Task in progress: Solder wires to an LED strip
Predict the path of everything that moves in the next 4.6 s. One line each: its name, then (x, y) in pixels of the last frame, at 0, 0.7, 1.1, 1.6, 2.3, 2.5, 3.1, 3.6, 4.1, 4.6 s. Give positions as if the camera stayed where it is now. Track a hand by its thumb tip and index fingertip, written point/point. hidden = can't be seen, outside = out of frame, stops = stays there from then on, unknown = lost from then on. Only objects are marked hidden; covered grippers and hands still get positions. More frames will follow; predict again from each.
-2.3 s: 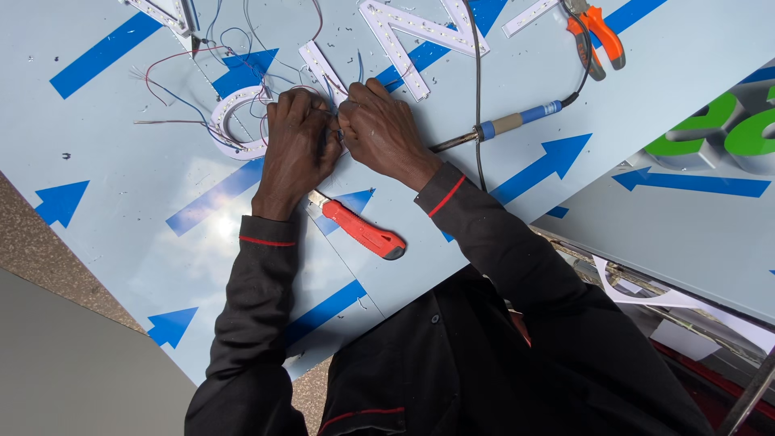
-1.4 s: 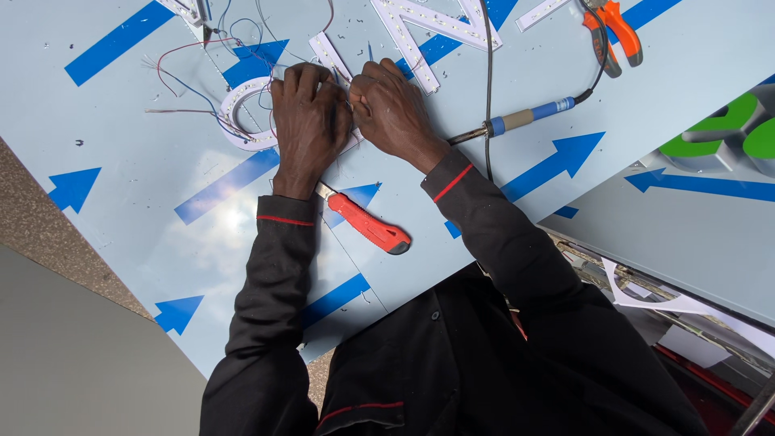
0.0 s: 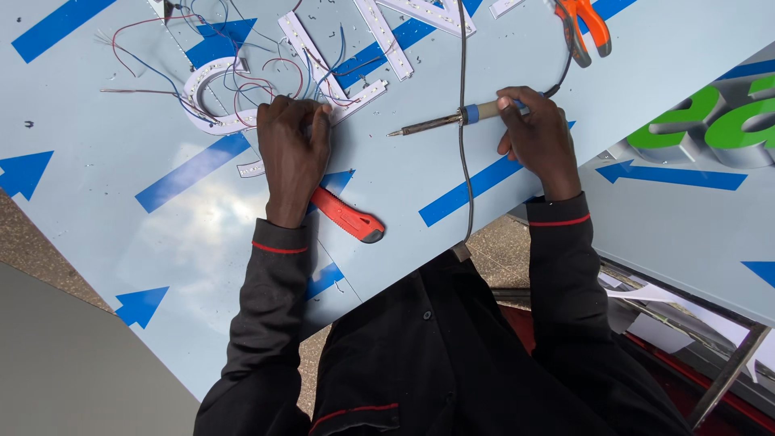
blue and grey soldering iron: (476, 114) (467, 21) outside outside outside (388, 5) (386, 7) (387, 3) outside outside
left hand: (325, 101)/(325, 115) (330, 98)/(331, 104) (329, 84)/(330, 98) (330, 85)/(331, 89) stops
right hand: (504, 100)/(495, 98) outside outside outside outside outside outside outside outside outside

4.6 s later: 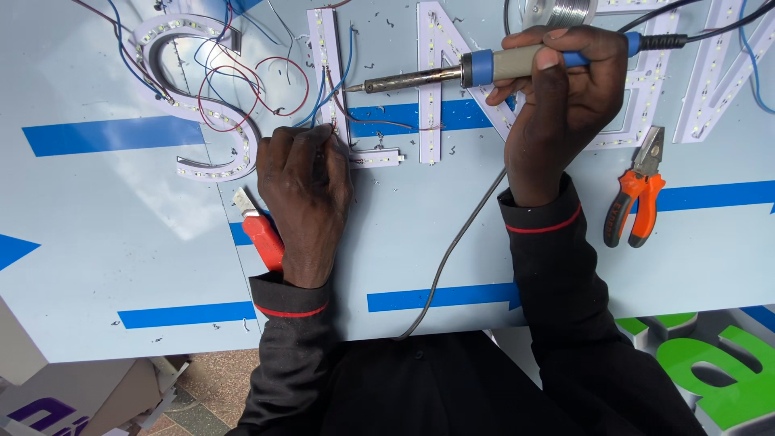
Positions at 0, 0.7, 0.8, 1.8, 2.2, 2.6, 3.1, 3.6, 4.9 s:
blue and grey soldering iron: (486, 68) (525, 157) (515, 165) (554, 235) (583, 248) (559, 266) (627, 326) (744, 294) outside
red utility knife: (263, 239) (296, 269) (296, 260) (332, 311) (346, 344) (366, 349) stops
dark grey power cable: (460, 235) (460, 235) (460, 235) (460, 235) (460, 235) (510, 278) (528, 230) (524, 201) (524, 201)
left hand: (330, 137)/(329, 131) (294, 232)/(281, 221) (296, 230)/(273, 220) (354, 283)/(347, 261) (422, 324)/(413, 298) (408, 348)/(418, 338) (487, 392)/(500, 361) (480, 301)/(478, 282) outside
right hand: (550, 54)/(558, 43) (580, 150)/(581, 136) (569, 155)/(569, 141) (601, 259)/(601, 253) (625, 273)/(628, 259) (589, 293)/(600, 282) (646, 361)/(654, 349) (698, 327)/(729, 284) (710, 274)/(651, 229)

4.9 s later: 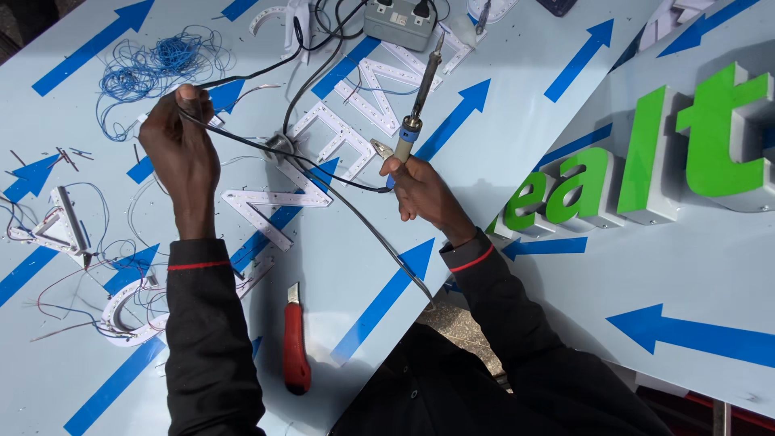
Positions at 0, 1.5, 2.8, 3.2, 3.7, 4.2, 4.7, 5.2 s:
blue and grey soldering iron: (408, 133) (392, 172) (421, 174) (416, 176) (421, 173) (339, 187) (309, 188) (359, 164)
short blue wire: (211, 244) (211, 244) (211, 244) (221, 244) (255, 258) (337, 246) (292, 242) (314, 215)
left hand: (187, 90)/(213, 105) (300, 286)/(300, 272) (212, 293)/(213, 287) (214, 252)/(213, 254) (223, 251)/(226, 248) (336, 253)/(339, 251) (221, 224)/(221, 229) (211, 178)/(213, 177)
right hand: (391, 165)/(380, 173) (398, 199)/(401, 191) (427, 198)/(425, 190) (424, 200)/(424, 195) (422, 192)/(424, 192) (340, 229)/(346, 223) (306, 233)/(313, 229) (339, 208)/(345, 201)

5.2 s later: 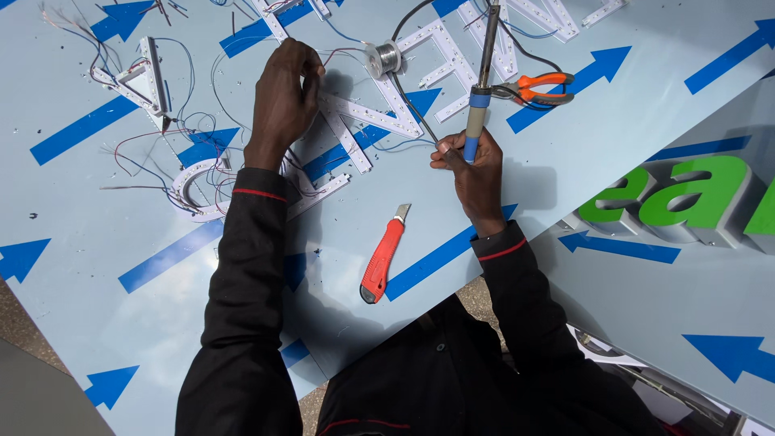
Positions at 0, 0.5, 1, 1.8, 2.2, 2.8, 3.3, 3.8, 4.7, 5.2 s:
blue and grey soldering iron: (480, 101) (479, 78) (446, 103) (366, 130) (428, 91) (492, 65) (466, 114) (448, 127) (439, 136) (440, 139)
short blue wire: (403, 144) (394, 118) (391, 149) stops
strand of silver solder wire: (242, 44) (242, 44) (242, 44) (208, 75) (248, 84) (297, 43) (279, 43) (283, 35) (288, 42) (287, 46)
left hand: (314, 71)/(318, 70) (337, 88)/(338, 82) (325, 103)/(322, 103) (234, 141)/(247, 131) (314, 127)/(319, 128) (358, 117)/(361, 113) (353, 107)/(352, 109) (350, 104)/(352, 107) (357, 110)/(356, 114) (357, 109)/(355, 115)
right hand: (441, 143)/(447, 138) (437, 117)/(445, 113) (436, 142)/(439, 132) (379, 172)/(374, 161) (423, 142)/(426, 106) (476, 129)/(461, 114) (478, 125)/(492, 124) (462, 129)/(463, 124) (454, 139)/(456, 135) (454, 143)/(457, 137)

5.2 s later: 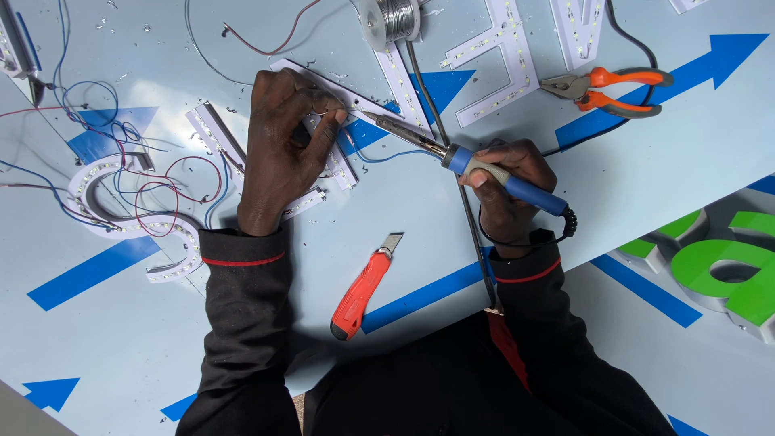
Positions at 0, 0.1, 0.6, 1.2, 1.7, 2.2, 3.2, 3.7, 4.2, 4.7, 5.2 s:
strand of silver solder wire: (193, 39) (192, 40) (202, 39) (202, 43) (204, 45) (207, 48) (218, 53) (225, 56) (227, 56) (230, 65) (230, 66)
left hand: (340, 110)/(338, 114) (339, 110)/(338, 114) (343, 111)/(340, 117) (341, 111)/(341, 116) (343, 110)/(343, 115) (341, 106)/(346, 109) (345, 105)/(347, 107) stops
right hand: (479, 177)/(485, 157) (479, 176)/(484, 158) (480, 172)/(484, 154) (483, 174)/(485, 157) (483, 173)/(484, 156) (487, 174)/(488, 156) (487, 175)/(489, 156) (489, 170)/(488, 151) stops

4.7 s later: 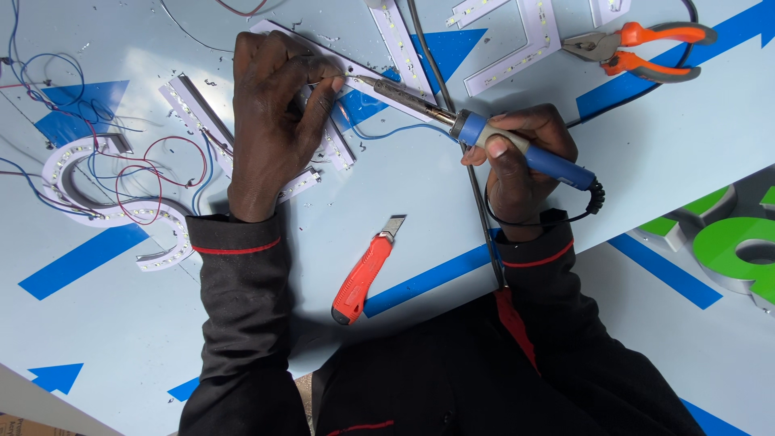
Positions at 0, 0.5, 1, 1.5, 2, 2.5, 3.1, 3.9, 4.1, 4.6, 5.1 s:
blue and grey soldering iron: (471, 128) (476, 127) (492, 116) (517, 101) (536, 93) (553, 91) (429, 134) (404, 141) stops
short blue wire: (387, 133) (387, 133) (387, 133) (387, 133) (387, 133) (403, 158) (257, 56) (266, 73) (267, 77) stops
strand of silver solder wire: (185, 29) (185, 31) (109, 44) (98, 75) (78, 85) stops
left hand: (336, 75)/(338, 74) (336, 75)/(338, 72) (268, 59)/(275, 54) (280, 102)/(280, 106) (357, 151)/(376, 145) (385, 172)/(397, 181) (235, 77)/(252, 54) (252, 91)/(261, 76) stops
right hand: (499, 147)/(498, 127) (505, 149)/(503, 126) (523, 125)/(515, 110) (557, 107)/(530, 103) (577, 100)/(552, 92) (592, 100)/(571, 99) (450, 169)/(455, 134) (418, 177)/(428, 155) stops

